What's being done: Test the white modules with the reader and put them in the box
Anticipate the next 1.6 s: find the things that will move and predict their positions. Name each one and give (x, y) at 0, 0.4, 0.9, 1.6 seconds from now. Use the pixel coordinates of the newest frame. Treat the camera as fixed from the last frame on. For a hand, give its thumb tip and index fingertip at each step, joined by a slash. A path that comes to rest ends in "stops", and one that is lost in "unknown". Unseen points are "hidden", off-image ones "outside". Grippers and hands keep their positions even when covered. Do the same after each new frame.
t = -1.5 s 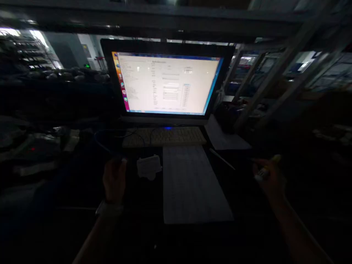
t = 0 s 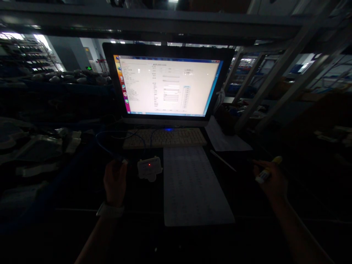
yellow marker pen: (269, 170) (267, 171) (258, 165) (188, 153)
right hand: (254, 167)/(256, 164) (252, 169)/(253, 164) (247, 159)/(247, 156) (177, 153)/(178, 155)

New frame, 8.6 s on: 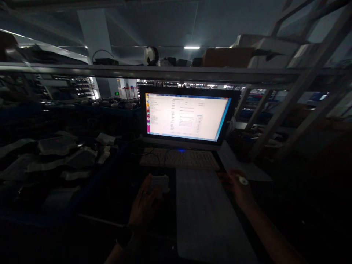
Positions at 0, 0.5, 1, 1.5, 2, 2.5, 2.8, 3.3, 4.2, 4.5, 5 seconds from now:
right hand: (226, 171)/(230, 172) (238, 171)/(234, 177) (241, 172)/(238, 179) (242, 172)/(236, 176) stops

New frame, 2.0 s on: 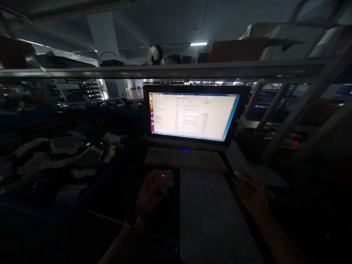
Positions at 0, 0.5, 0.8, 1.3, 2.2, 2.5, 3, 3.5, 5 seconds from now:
left hand: (163, 189)/(164, 181) (163, 189)/(164, 180) (163, 190)/(164, 181) (164, 190)/(164, 180) (163, 189)/(164, 180) (163, 189)/(164, 180) (163, 189)/(164, 180) (163, 190)/(164, 179) (156, 173)/(154, 169)

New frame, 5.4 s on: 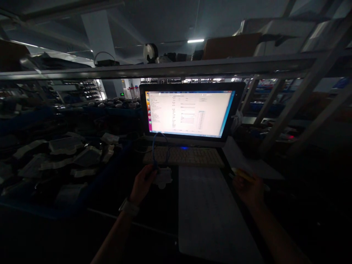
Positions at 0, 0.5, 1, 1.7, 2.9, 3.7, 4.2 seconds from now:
yellow marker pen: (249, 178) (247, 178) (307, 189) (299, 203) (299, 202) (300, 202) (310, 205)
blue cable: (156, 136) (157, 136) (156, 137) (158, 138) (158, 139) (158, 139) (143, 140)
left hand: (156, 171)/(155, 167) (157, 172)/(157, 168) (155, 173)/(154, 168) (155, 175)/(153, 170) (154, 174)/(153, 169) (154, 174)/(153, 169) (149, 172)/(147, 168)
right hand: (250, 171)/(241, 171) (248, 170)/(240, 172) (281, 180)/(288, 173) (279, 202)/(282, 191) (281, 202)/(282, 190) (282, 202)/(282, 190) (287, 200)/(291, 190)

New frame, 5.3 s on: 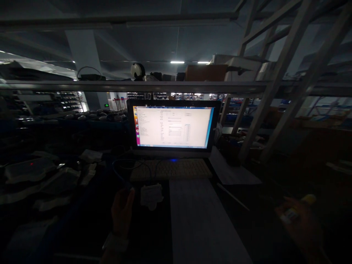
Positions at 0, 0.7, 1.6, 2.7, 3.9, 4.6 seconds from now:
right hand: (276, 205)/(282, 201) (278, 205)/(284, 200) (279, 207)/(284, 200) (280, 208)/(287, 201) stops

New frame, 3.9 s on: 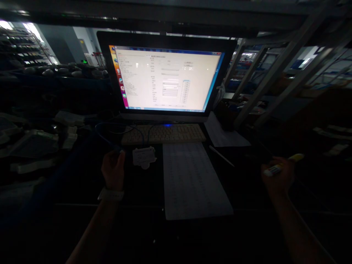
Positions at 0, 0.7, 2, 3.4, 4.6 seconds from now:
yellow marker pen: (282, 165) (282, 164) (195, 208) (195, 187) (194, 181)
printed paper sheet: (193, 180) (193, 180) (192, 181) (184, 162) (183, 162)
right hand: (262, 165)/(271, 159) (261, 164)/(271, 159) (191, 208)/(185, 209) (192, 189)/(187, 188) (178, 184)/(185, 186)

